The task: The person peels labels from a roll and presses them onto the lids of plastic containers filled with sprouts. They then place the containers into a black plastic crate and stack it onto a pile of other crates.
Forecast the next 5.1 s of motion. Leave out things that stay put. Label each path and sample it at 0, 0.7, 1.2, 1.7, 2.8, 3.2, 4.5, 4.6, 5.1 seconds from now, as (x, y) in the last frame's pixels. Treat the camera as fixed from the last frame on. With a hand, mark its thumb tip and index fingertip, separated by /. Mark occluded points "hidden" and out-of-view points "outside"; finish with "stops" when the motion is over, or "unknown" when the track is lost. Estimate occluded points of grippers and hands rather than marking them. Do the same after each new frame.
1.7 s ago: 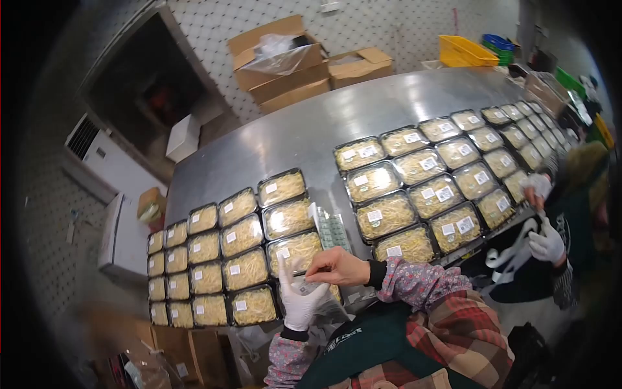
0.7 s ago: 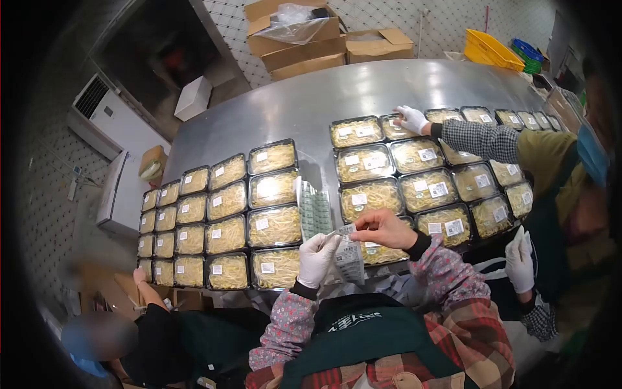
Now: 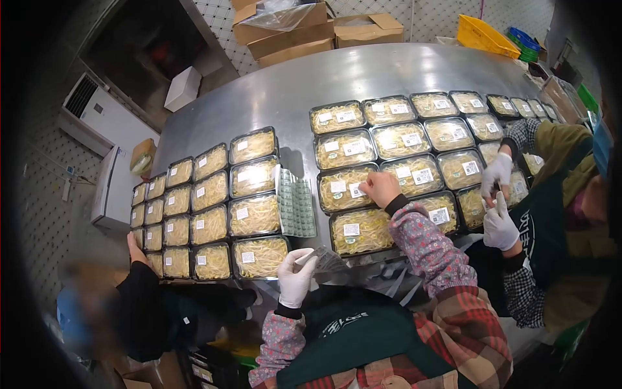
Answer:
long white label strip: (326, 260) (351, 238) (245, 274) (214, 310) (226, 350) (242, 345) (250, 356) (246, 358) (253, 329)
left hand: (315, 259)/(311, 251) (360, 245)/(349, 226) (257, 287)/(248, 267) (187, 309)/(180, 297) (196, 352)/(196, 347) (161, 277)/(160, 274) (222, 371)/(220, 365) (224, 371)/(223, 366) (252, 338)/(256, 326)
right hand: (362, 187)/(371, 185) (364, 220)/(364, 218) (380, 225)/(385, 224) (371, 239)/(372, 229) (344, 258)/(345, 253) (364, 251)/(369, 248) (370, 279)/(374, 268) (366, 304)/(369, 294) (262, 340)/(257, 324)

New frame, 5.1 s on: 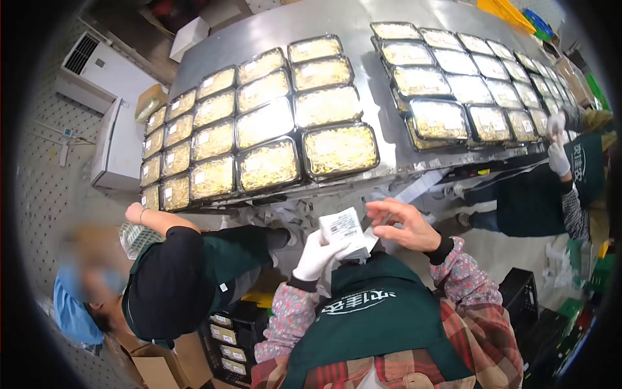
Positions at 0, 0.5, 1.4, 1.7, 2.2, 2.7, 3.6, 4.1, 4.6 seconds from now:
long white label strip: (345, 231) (389, 216) (292, 199) (304, 169) (287, 147) (321, 129) (322, 104) (342, 108) (342, 105)
white QR code label: hidden (391, 199) (345, 147) (346, 145) (348, 141) (348, 141) hidden hidden hidden
left hand: (345, 244)/(347, 227) (378, 198)/(376, 197) (283, 197)/(283, 183) (302, 171)/(279, 138) (282, 153)/(280, 140) (309, 117)/(305, 105) (298, 80)/(291, 74) (316, 84)/(316, 85) (322, 79)/(295, 73)
right hand: (378, 231)/(369, 210) (403, 199)/(401, 196) (354, 139)/(372, 130) (322, 159)/(320, 154) (345, 94)/(348, 97) (322, 80)/(321, 84) (323, 54)/(327, 44) (323, 32)/(324, 37) (314, 52)/(315, 55)

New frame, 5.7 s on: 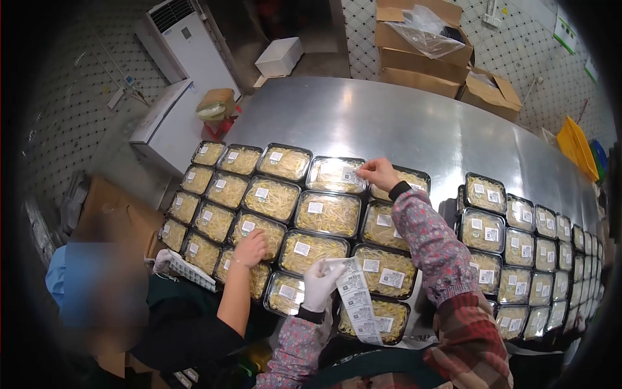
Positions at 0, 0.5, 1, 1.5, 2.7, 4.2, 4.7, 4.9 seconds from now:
long white label strip: (357, 300) (330, 296) (334, 295) (332, 305) (296, 340) (278, 348) (141, 324) (101, 312)
left hand: (342, 266)/(341, 260) (313, 263)/(314, 261) (330, 287)/(331, 278) (323, 293)/(323, 283) (295, 333)/(281, 318) (279, 344)/(269, 329) (101, 319)/(100, 310) (73, 313)/(70, 310)
right hand: (358, 173)/(360, 174) (341, 192)/(347, 176) (341, 212)/(346, 213) (328, 279)/(329, 270) (311, 333)/(312, 327) (269, 334)/(270, 331) (243, 281)/(251, 280) (248, 276)/(256, 266)

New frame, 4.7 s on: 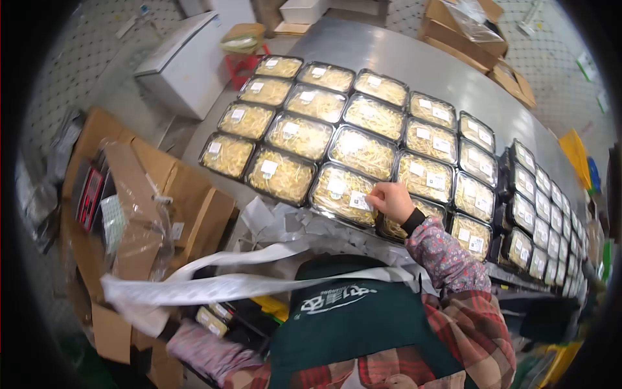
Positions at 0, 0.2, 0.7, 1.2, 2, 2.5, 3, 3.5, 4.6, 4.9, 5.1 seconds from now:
long white label strip: (185, 290) (108, 282) (262, 221) (275, 208) (255, 186) (263, 164) (294, 156) (259, 143) (301, 171) (307, 158) (317, 158)
left hand: (115, 296)/(109, 279) (64, 295)/(59, 291) (257, 211)/(257, 213) (268, 216)/(269, 189) (255, 167)/(259, 156) (262, 154)/(265, 146) (283, 147)/(287, 143) (247, 116)/(259, 115) (297, 157)/(303, 150) (299, 140)/(305, 133) (315, 141)/(315, 139)
right hand: (369, 199)/(375, 200) (375, 194)/(387, 181) (276, 214)/(275, 203) (284, 189)/(287, 187) (256, 169)/(261, 168) (306, 139)/(312, 133) (306, 106)/(308, 109) (309, 95)/(327, 91) (378, 150)/(381, 157) (381, 156)/(392, 164) (349, 132)/(353, 134)

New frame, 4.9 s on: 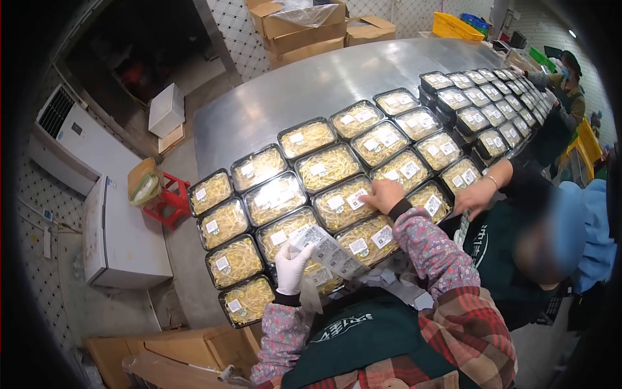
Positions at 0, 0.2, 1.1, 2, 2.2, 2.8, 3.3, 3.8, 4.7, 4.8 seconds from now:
long white label strip: (328, 253) (338, 247) (314, 243) (327, 246) (326, 246) (296, 242) (310, 228) (306, 248) (275, 257) (279, 259)
left hand: (310, 247)/(306, 237) (325, 237)/(321, 235) (276, 230)/(282, 226) (301, 226)/(301, 221) (297, 222)/(303, 223) (273, 233)/(265, 221) (287, 217)/(279, 208) (275, 224)/(263, 214) (243, 243)/(244, 237) (247, 244)/(251, 240)
right hand: (365, 195)/(376, 192) (345, 208)/(344, 204) (332, 164)/(334, 155) (310, 217)/(312, 216) (310, 218)/(310, 217) (315, 126)/(321, 126) (294, 186)/(289, 188) (283, 219)/(284, 218) (248, 213)/(243, 206) (249, 231)/(243, 225)

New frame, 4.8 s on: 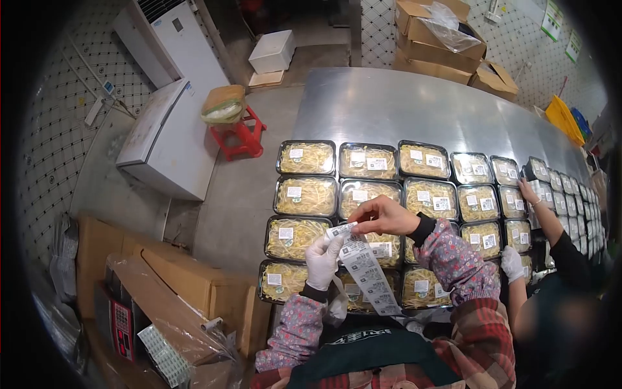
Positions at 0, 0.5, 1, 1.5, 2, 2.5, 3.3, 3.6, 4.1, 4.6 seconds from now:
long white label strip: (363, 269) (336, 281) (269, 286) (280, 271) (298, 280) (239, 293) (257, 316) (271, 316) (295, 334) (283, 338)
left hand: (341, 239)/(344, 236) (308, 249)/(307, 240) (244, 264)/(248, 262) (266, 253)/(269, 245) (292, 268)/(278, 243) (223, 276)/(225, 270) (242, 307)/(244, 301) (257, 311)/(256, 306) (283, 323)/(284, 318) (279, 344)/(282, 340)
right hand: (357, 232)/(348, 219) (317, 242)/(316, 238) (318, 150)/(323, 153) (286, 206)/(290, 205) (289, 238)/(290, 235) (319, 197)/(335, 189) (308, 242)/(323, 240) (267, 291)/(269, 282) (285, 328)/(289, 324) (295, 295)/(307, 292)

